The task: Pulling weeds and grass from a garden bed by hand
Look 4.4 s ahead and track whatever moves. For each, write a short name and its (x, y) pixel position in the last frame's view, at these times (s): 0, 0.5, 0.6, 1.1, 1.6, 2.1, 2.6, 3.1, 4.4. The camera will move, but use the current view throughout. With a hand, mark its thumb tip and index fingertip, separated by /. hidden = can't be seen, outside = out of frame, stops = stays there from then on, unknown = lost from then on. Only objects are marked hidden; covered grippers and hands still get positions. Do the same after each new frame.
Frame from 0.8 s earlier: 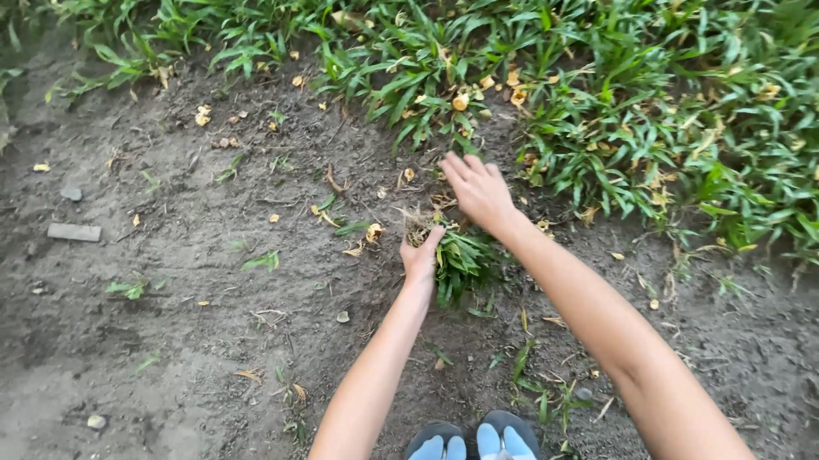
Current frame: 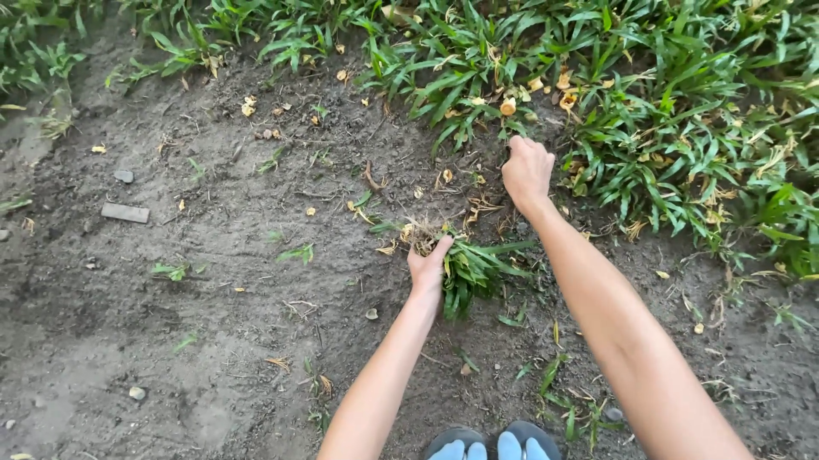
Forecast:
bunch of green weeds with roots: (463, 266) (499, 262) (511, 261) (498, 254) (486, 262) (481, 265) (502, 285) (505, 273) (502, 268)
small green weed sprig: (512, 130) (513, 225) hidden hidden hidden hidden hidden hidden hidden
small green weed sprig: hidden hidden hidden hidden (584, 125) (563, 164) (525, 244) hidden hidden
left hand: (446, 248)/(427, 245) (503, 234)/(474, 228) (521, 230)/(487, 218) (489, 233)/(457, 234) (472, 243)/(445, 243) (471, 248)/(442, 244) (518, 257)/(486, 244) (506, 246)/(478, 240) (489, 247)/(464, 245)
right hand: (517, 153)/(514, 157) (519, 232)/(517, 224) (523, 234)/(518, 224) (547, 181)/(531, 156) (582, 141)/(584, 138) (579, 183)/(572, 186) (523, 273)/(518, 265) (558, 218)/(539, 191) (550, 219)/(533, 196)

